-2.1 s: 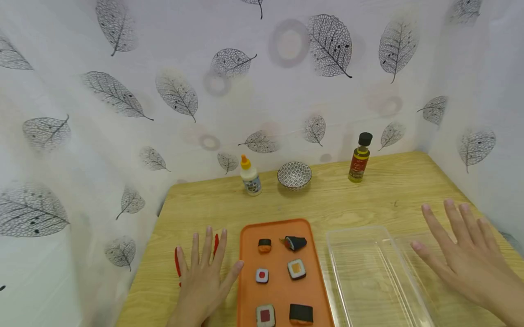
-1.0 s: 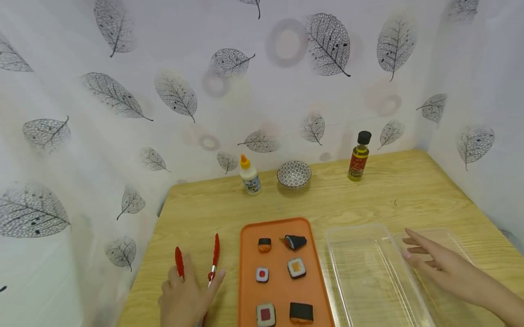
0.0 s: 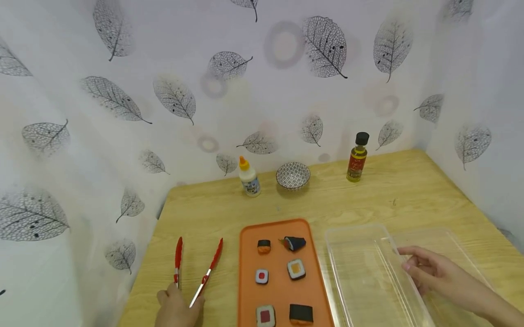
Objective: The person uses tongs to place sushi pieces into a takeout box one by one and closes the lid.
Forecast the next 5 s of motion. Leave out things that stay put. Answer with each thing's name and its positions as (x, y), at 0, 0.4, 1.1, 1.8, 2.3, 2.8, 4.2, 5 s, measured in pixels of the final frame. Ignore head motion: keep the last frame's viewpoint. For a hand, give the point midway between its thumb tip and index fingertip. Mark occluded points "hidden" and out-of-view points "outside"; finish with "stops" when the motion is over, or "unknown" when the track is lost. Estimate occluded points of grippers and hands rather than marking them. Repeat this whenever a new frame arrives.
red and steel tongs: (193, 274) (188, 269) (232, 257) (237, 252) (279, 246) (319, 242) (345, 243) (271, 251)
small orange nigiri with seaweed band: (264, 246) (264, 246) (264, 246) (267, 233) (316, 234) (355, 241) (370, 248) (370, 247)
left hand: (189, 295) (189, 280) (225, 267) (229, 261) (268, 254) (308, 249) (334, 248) (266, 257)

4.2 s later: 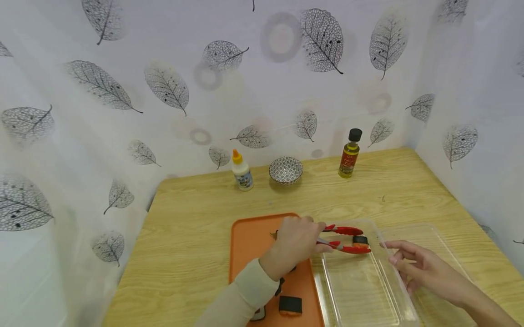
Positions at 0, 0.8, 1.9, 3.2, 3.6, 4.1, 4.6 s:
red and steel tongs: (336, 238) (264, 245) (217, 279) (259, 259) (299, 254) (325, 252) (341, 254)
small maki roll with red center: (252, 269) (252, 269) (252, 269) (300, 251) (339, 254) (359, 256) (369, 261)
left hand: (325, 242) (258, 250) (208, 287) (248, 266) (287, 259) (314, 256) (330, 260)

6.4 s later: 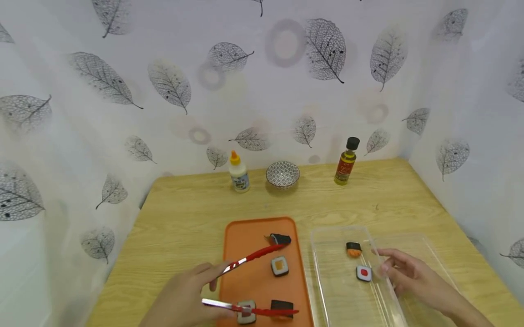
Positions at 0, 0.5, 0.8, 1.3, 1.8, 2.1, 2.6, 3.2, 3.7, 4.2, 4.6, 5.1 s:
red and steel tongs: (242, 286) (207, 313) (209, 317) (211, 315) (234, 295) (264, 285) (318, 288) (341, 289) (348, 292) (345, 290) (322, 265) (256, 235)
large maki roll with maroon center: (246, 312) (246, 312) (246, 312) (247, 304) (274, 283) (306, 281) (359, 298) (375, 305) (376, 310) (372, 312) stops
left hand: (235, 290) (195, 313) (197, 320) (199, 318) (226, 300) (253, 291) (304, 290) (331, 289) (338, 293) (335, 290) (310, 267) (248, 241)

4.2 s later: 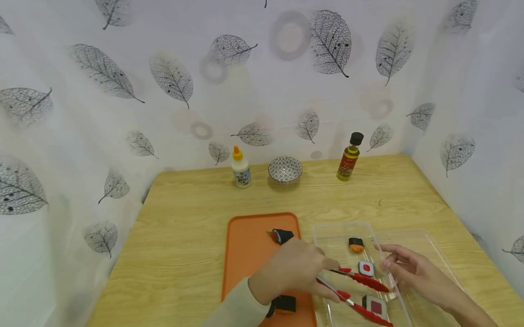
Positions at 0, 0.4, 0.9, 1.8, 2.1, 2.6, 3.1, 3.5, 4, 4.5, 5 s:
red and steel tongs: (349, 286) (326, 261) (260, 230) (248, 239) (248, 239) (255, 235) (286, 234) (311, 235) (318, 235) (322, 240) (312, 233)
cone-shaped sushi hand roll: (282, 236) (282, 236) (282, 236) (282, 235) (281, 234) (294, 227) (326, 234) (340, 240) (341, 242) (340, 248) (340, 249)
left hand: (338, 286) (314, 263) (252, 237) (240, 242) (239, 243) (245, 241) (276, 241) (300, 239) (307, 240) (306, 244) (303, 237)

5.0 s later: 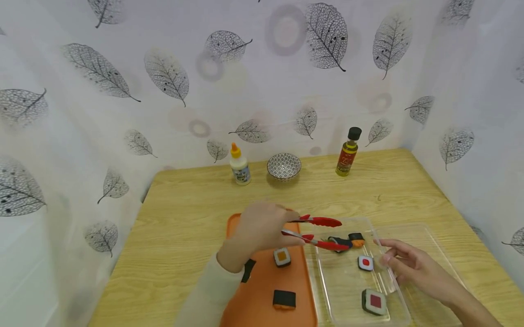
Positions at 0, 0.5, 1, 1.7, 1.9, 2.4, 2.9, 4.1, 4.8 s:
red and steel tongs: (309, 230) (275, 230) (252, 247) (246, 255) (246, 256) (248, 251) (250, 241) (257, 267) (258, 260)
maki roll with yellow center: (282, 257) (282, 257) (282, 257) (282, 257) (281, 255) (285, 248) (293, 267) stops
left hand: (301, 234) (267, 236) (244, 255) (239, 259) (238, 260) (240, 256) (240, 247) (249, 267) (249, 261)

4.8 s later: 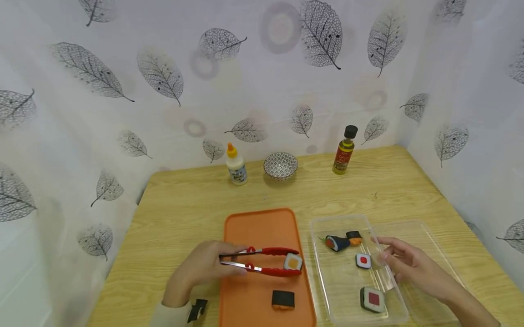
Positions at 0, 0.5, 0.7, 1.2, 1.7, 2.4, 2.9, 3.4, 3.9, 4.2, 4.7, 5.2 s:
red and steel tongs: (256, 260) (266, 248) (278, 245) (307, 248) (319, 253) (322, 257) (292, 258) (237, 276) (236, 290) (241, 294) (239, 289) (263, 279)
maki roll with yellow center: (293, 263) (305, 247) (317, 246) (339, 253) (341, 260) (340, 268) stops
large seaweed-wrapped orange sushi: (283, 299) (283, 299) (283, 299) (283, 299) (283, 299) (283, 299) (283, 299) (283, 299) (283, 299) (282, 298) (284, 287) (311, 281)
left hand: (247, 261) (255, 253) (267, 250) (294, 253) (308, 256) (309, 264) (284, 262) (229, 282) (230, 293) (233, 296) (230, 292) (252, 282)

